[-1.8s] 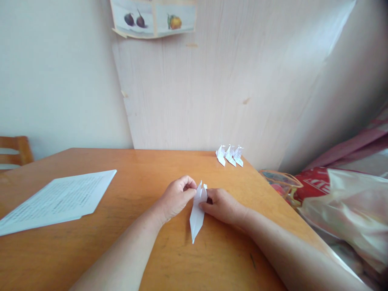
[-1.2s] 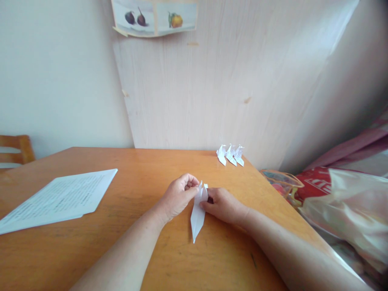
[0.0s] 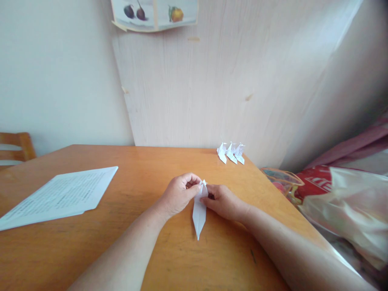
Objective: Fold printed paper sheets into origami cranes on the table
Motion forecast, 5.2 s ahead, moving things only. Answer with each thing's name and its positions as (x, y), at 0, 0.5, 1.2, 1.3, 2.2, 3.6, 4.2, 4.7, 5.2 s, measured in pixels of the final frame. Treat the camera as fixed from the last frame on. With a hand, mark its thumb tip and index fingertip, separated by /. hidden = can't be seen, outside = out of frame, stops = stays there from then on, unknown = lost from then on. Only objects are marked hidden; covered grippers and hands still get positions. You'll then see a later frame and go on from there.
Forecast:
left hand: (202, 186)/(202, 187) (198, 187)/(199, 187) (197, 189)/(199, 187) (195, 190)/(197, 188) (197, 193)/(198, 194) (200, 192)/(201, 190) (199, 188)/(200, 184) (198, 187)/(200, 185) (195, 183)/(194, 183)
right hand: (205, 201)/(205, 202) (205, 199)/(205, 202) (204, 199)/(206, 202) (204, 199)/(207, 202) (206, 193)/(209, 198) (204, 193)/(208, 195) (205, 194)/(208, 196) (205, 197)/(207, 197) (206, 198)/(210, 197)

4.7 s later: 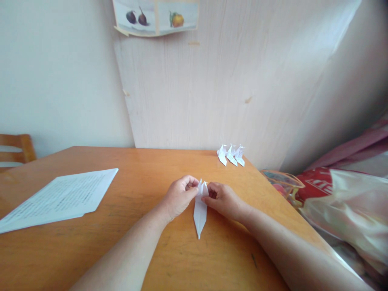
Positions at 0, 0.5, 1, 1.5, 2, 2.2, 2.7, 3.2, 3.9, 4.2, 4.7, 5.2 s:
white origami crane: (201, 207) (201, 207) (206, 190) (207, 191) (200, 185) (200, 185) (195, 185) (195, 185) (203, 168) (207, 161) (209, 156) (211, 154)
left hand: (199, 190)/(200, 187) (195, 186)/(194, 185) (206, 207)/(200, 201) (191, 199)/(196, 200) (190, 193)/(193, 193) (191, 193)/(195, 189) (195, 195)/(192, 182) (195, 193)/(184, 171) (195, 191)/(184, 174) stops
right hand: (206, 199)/(208, 199) (207, 200)/(210, 200) (206, 197)/(212, 196) (221, 192)/(214, 193) (214, 200)/(209, 199) (210, 205)/(209, 207) (202, 213)/(197, 216) (202, 210)/(201, 213) (202, 188)/(204, 189) (204, 177)/(207, 179) (207, 168)/(210, 171) (207, 167)/(211, 169)

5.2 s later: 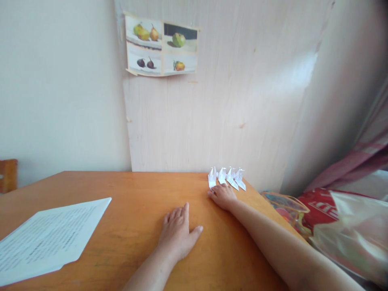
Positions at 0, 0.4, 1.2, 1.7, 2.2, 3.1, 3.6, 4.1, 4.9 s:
right hand: (209, 193)/(213, 194) (211, 191)/(214, 192) (212, 190)/(215, 192) (212, 190)/(215, 191) (212, 191)/(216, 192) (214, 189)/(215, 188) (214, 197)/(214, 197) (203, 218)/(204, 226) (196, 229)/(201, 241)

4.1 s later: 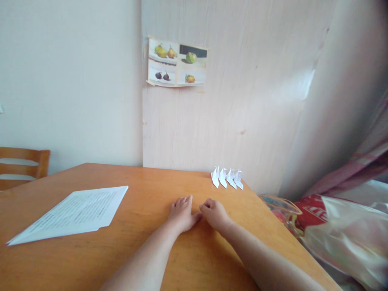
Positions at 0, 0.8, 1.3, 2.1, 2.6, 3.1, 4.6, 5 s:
left hand: (201, 213)/(191, 196) (192, 215)/(192, 199) (193, 206)/(190, 198) (126, 199)/(122, 196) (103, 219)/(89, 215) (103, 219)/(90, 217) (98, 214)/(92, 215) (87, 207)/(88, 216)
right hand: (203, 207)/(204, 213) (198, 214)/(201, 224) (196, 214)/(201, 224) (197, 215)/(203, 224) stops

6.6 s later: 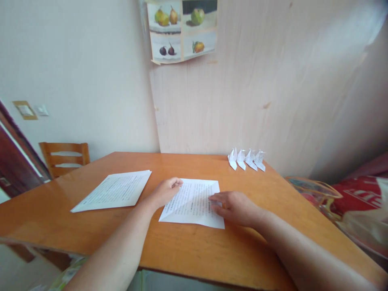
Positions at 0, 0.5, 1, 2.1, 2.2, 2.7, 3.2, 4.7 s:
printed paper sheet: (195, 201) (201, 205) (199, 204) (203, 192) (203, 192) (200, 195) (203, 196) (209, 201)
left hand: (180, 187)/(183, 187) (184, 191)/(187, 192) (183, 195)/(188, 197) (191, 188)/(196, 190) (191, 188)/(196, 189) (190, 190)/(191, 185) (193, 196)/(197, 187) (203, 216)/(210, 205)
right hand: (216, 207)/(209, 203) (216, 211)/(214, 204) (216, 230)/(211, 216) (222, 182)/(218, 192) (226, 179)/(220, 186) (217, 197)/(216, 197) (216, 210)/(216, 208) (226, 227)/(225, 213)

